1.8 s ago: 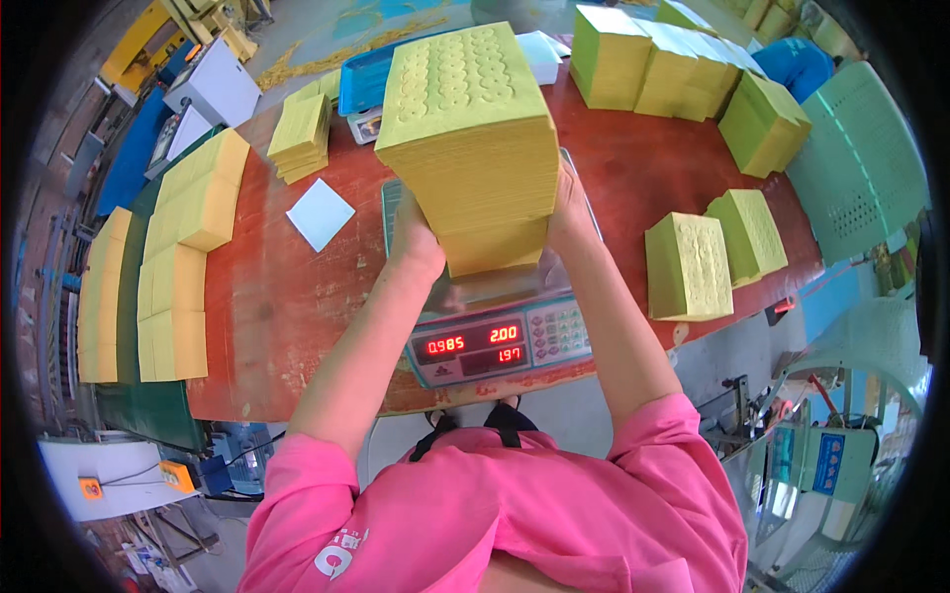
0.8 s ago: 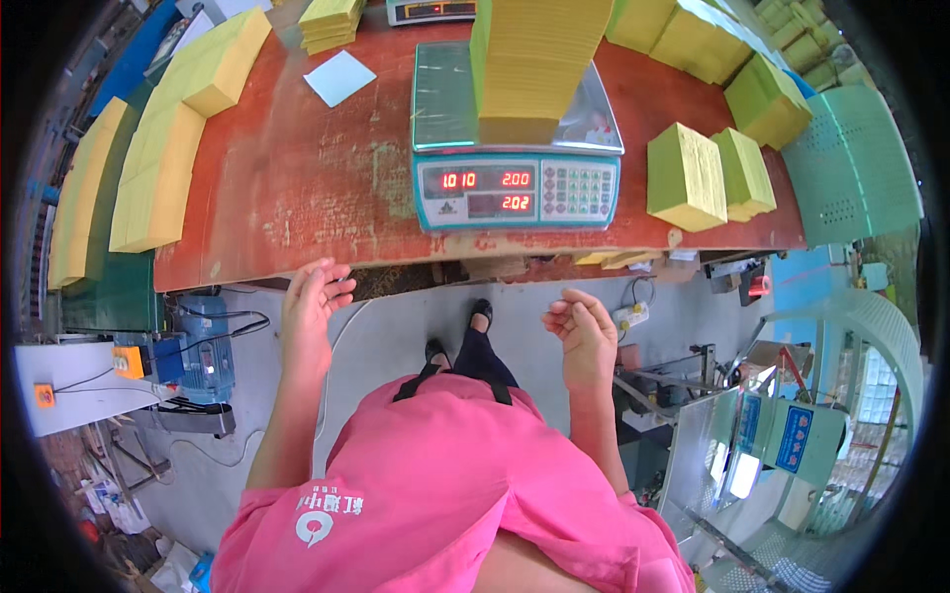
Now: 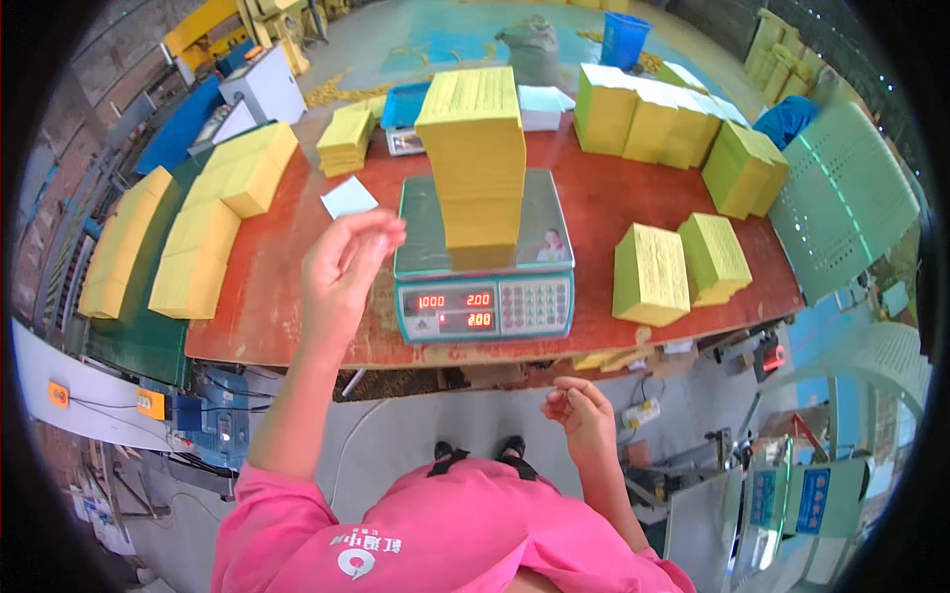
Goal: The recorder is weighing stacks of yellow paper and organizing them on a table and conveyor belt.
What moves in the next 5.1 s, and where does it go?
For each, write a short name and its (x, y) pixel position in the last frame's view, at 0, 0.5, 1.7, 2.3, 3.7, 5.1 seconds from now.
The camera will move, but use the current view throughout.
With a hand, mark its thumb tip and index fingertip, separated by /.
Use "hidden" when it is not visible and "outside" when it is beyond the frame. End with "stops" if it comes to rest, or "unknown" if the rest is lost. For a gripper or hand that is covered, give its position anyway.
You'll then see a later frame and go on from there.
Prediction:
thin bundle of yellow sheets: hidden (476, 101) (570, 205) (713, 265) (708, 253) (723, 238)
left hand: (382, 240)/(392, 223) (469, 138)/(477, 101) (525, 227)/(495, 163) (706, 249)/(703, 232) (705, 244)/(697, 241) (715, 270)/(709, 265)
right hand: (570, 392)/(558, 383) (533, 350)/(519, 345) (612, 261)/(615, 223) (745, 280)/(748, 275) (734, 250)/(736, 241) (779, 255)/(765, 241)

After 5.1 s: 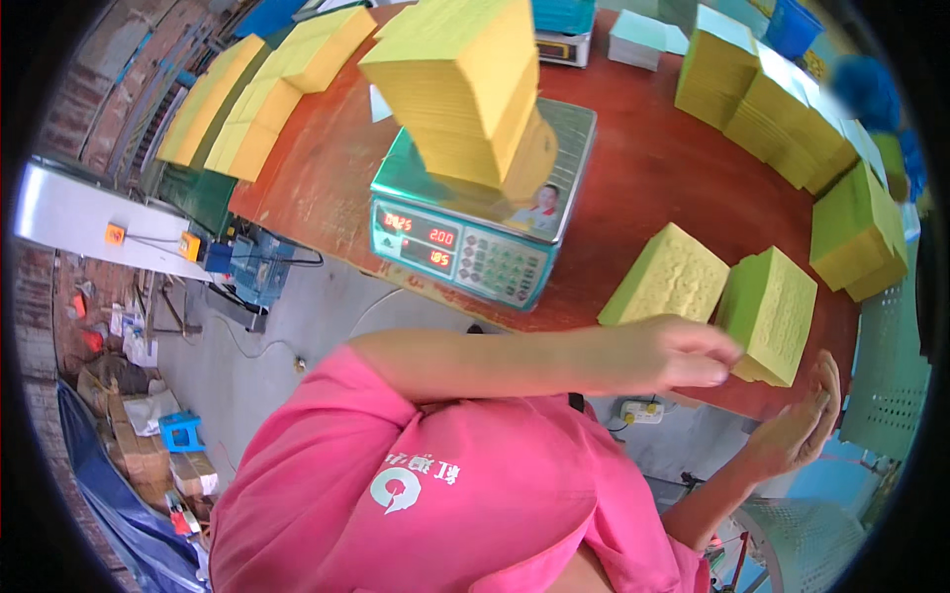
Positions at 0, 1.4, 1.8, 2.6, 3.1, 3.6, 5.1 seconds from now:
thin bundle of yellow sheets: hidden (374, 10) (330, 12) (827, 330) (805, 320) (722, 263) (722, 263)
left hand: (713, 364)/(724, 345) (434, 60)/(441, 39) (395, 76)/(400, 64) (543, 248)/(554, 219) (534, 253)/(544, 223) (320, 189)/(334, 169) (412, 112)/(406, 101)
right hand: (824, 397)/(823, 362) (505, 288)/(496, 270) (491, 262)/(487, 234) (813, 350)/(828, 317) (792, 336)/(806, 302) (769, 296)/(802, 259) (539, 190)/(524, 167)

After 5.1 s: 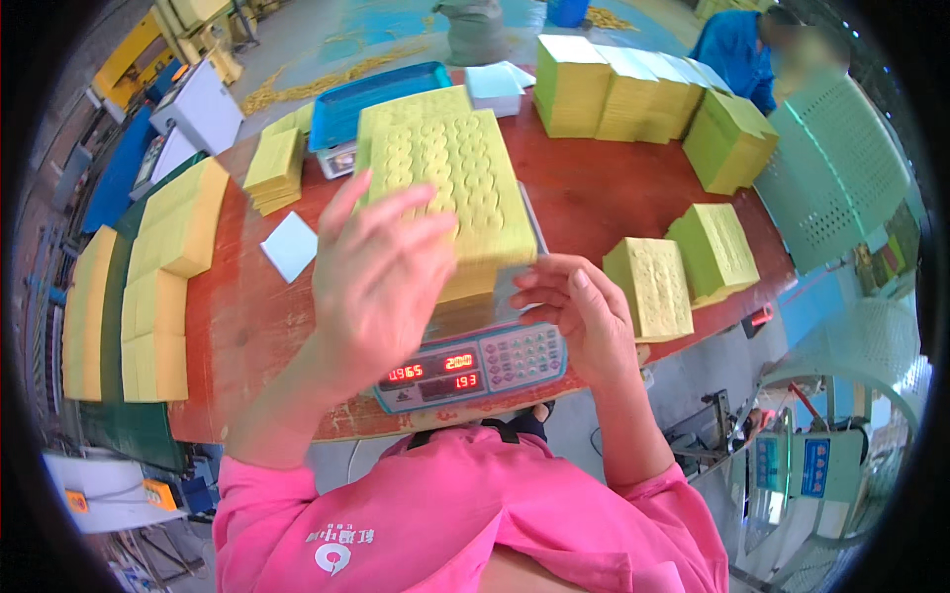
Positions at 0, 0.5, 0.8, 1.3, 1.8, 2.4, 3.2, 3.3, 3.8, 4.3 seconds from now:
tall yellow paper stack: (423, 178) (423, 178) (423, 178) (423, 178) (423, 178) (409, 215) (409, 280) (431, 284) (678, 101) (671, 143)
thin bundle of yellow sheets: (453, 190) (717, 221) (723, 241) (701, 247) (722, 238) stops
left hand: (436, 262)/(436, 253) (606, 348)/(597, 295) (581, 309)/(576, 280) (538, 333)/(535, 306) (332, 353)/(337, 328) (355, 170)/(373, 174) (327, 257)/(357, 255) (336, 257)/(369, 254) (648, 68)/(642, 74) (678, 119)/(663, 130)
right hand: (571, 275)/(535, 263) (743, 242)/(741, 213) (746, 245)/(737, 225) (734, 245)/(729, 224) (659, 234)/(655, 203) (471, 165)/(436, 178) (483, 340)/(460, 348) (502, 332)/(482, 342) (715, 140)/(696, 142) (688, 170)/(672, 171)

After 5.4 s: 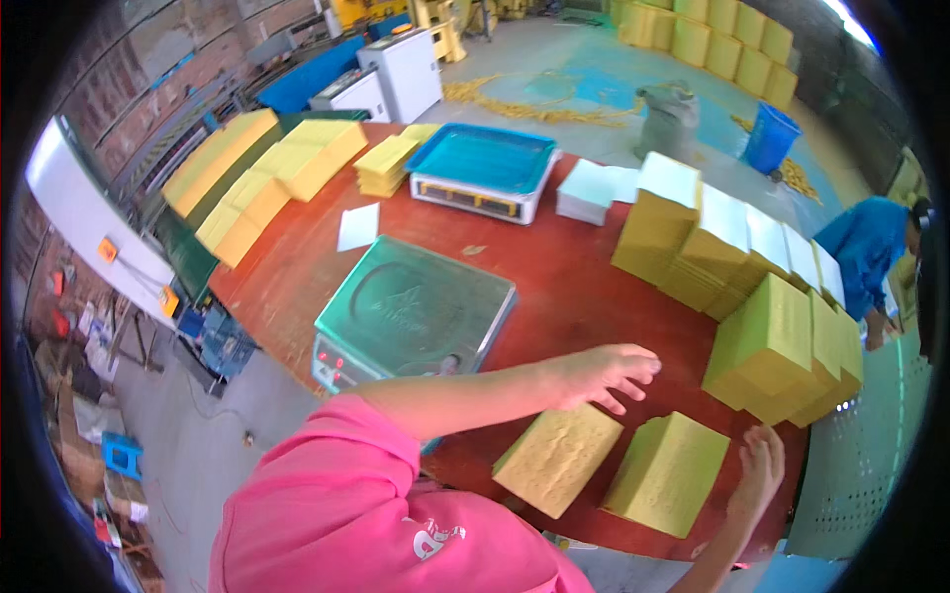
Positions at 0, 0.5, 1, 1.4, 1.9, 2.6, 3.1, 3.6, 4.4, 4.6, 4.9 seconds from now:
short yellow paper stack: (304, 173) (304, 173) (304, 173) (322, 179) (316, 198) (255, 300) (256, 352) (406, 281) (391, 273) stops
short yellow paper stack: (341, 142) (341, 142) (341, 142) (341, 142) (341, 142) (341, 142) (341, 142) (341, 142) (347, 144) (359, 153) (360, 164)
left hand: (660, 365)/(655, 363) (303, 279)/(320, 283) (285, 198)/(289, 192) (324, 160)/(324, 155) (319, 178)/(321, 175) (252, 288)/(254, 263) (243, 324)/(255, 317) (416, 265)/(434, 261) (335, 148)/(337, 145) (357, 129)/(356, 121) (359, 144)/(359, 144)
right hand: (761, 443)/(763, 428) (341, 382)/(331, 370) (288, 311)/(291, 304) (306, 314)/(306, 303) (303, 309)/(301, 300) (274, 374)/(276, 370) (262, 387)/(271, 371) (385, 321)/(419, 299) (297, 295)/(298, 278) (300, 307)/(299, 292) (297, 306)/(296, 292)

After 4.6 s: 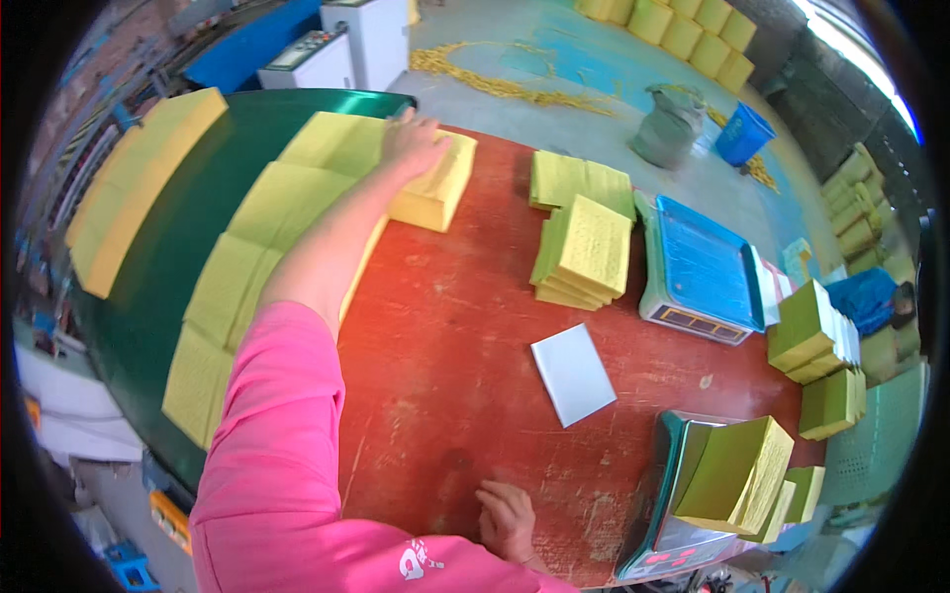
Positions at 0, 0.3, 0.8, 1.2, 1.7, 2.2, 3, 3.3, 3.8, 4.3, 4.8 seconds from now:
short yellow paper stack: (735, 476) (735, 476) (735, 476) (735, 476) (735, 476) (735, 476) (735, 476) (735, 476) (735, 476) (735, 476) (715, 483)
short yellow paper stack: (433, 181) (442, 204) (453, 558) (445, 550) (433, 571) outside (784, 453) (787, 459) (785, 460) (771, 437) (774, 428)
left hand: (449, 142)/(433, 122) (453, 172)/(445, 169) (489, 561)/(525, 534) (416, 591)/(383, 564) (408, 582)/(417, 554) outside/(428, 580) (812, 443)/(786, 422) (812, 452)/(786, 426) (814, 448)/(788, 425) (769, 426)/(752, 404) (757, 436)/(748, 412)
right hand: (488, 509)/(482, 494) (482, 511)/(476, 496) (540, 515)/(536, 490) (488, 544)/(483, 515) (476, 580)/(483, 552) outside/(534, 581) (791, 463)/(778, 446) (791, 471)/(779, 453) (787, 470)/(778, 451) (780, 455)/(773, 431) (790, 432)/(772, 409)

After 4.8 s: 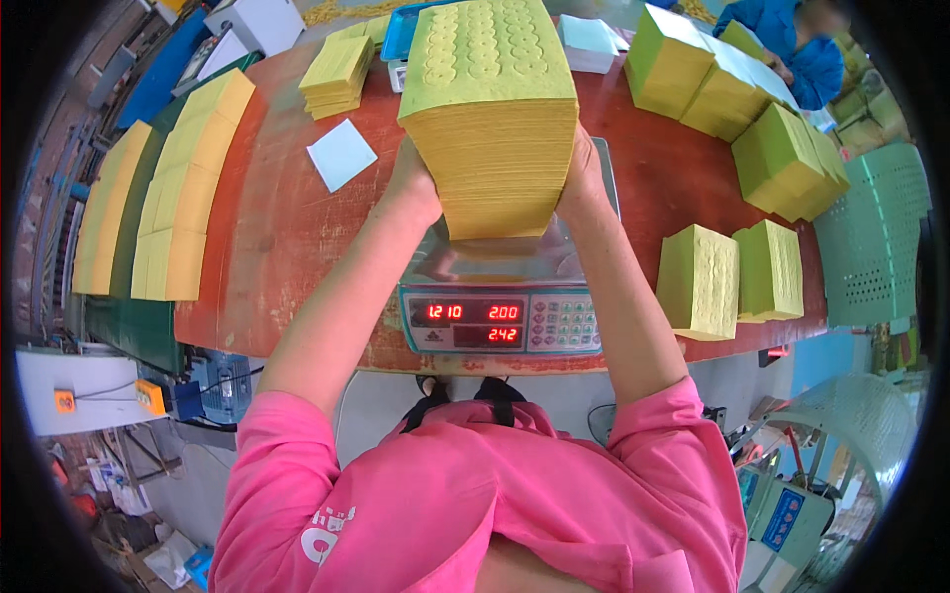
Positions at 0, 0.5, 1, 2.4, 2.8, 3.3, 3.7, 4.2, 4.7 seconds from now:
short yellow paper stack: (497, 205) (497, 185) stops
thin bundle of yellow sheets: hidden hidden hidden (473, 29) (607, 303) (727, 323) (782, 254) (771, 261) (773, 265)
left hand: (447, 104)/(463, 98) (283, 272)/(315, 244) (311, 343)/(342, 325) (461, 85)/(462, 60) (542, 388)/(558, 380) (695, 315)/(691, 323) (766, 249)/(759, 259) (761, 256)/(753, 266) (769, 270)/(755, 278)
right hand: (564, 101)/(534, 94) (633, 305)/(608, 285) (589, 388)/(572, 377) (607, 361)/(589, 366) (654, 350)/(616, 298) (744, 353)/(750, 319) (797, 262)/(799, 249) (785, 269)/(784, 258) (800, 275)/(798, 265)

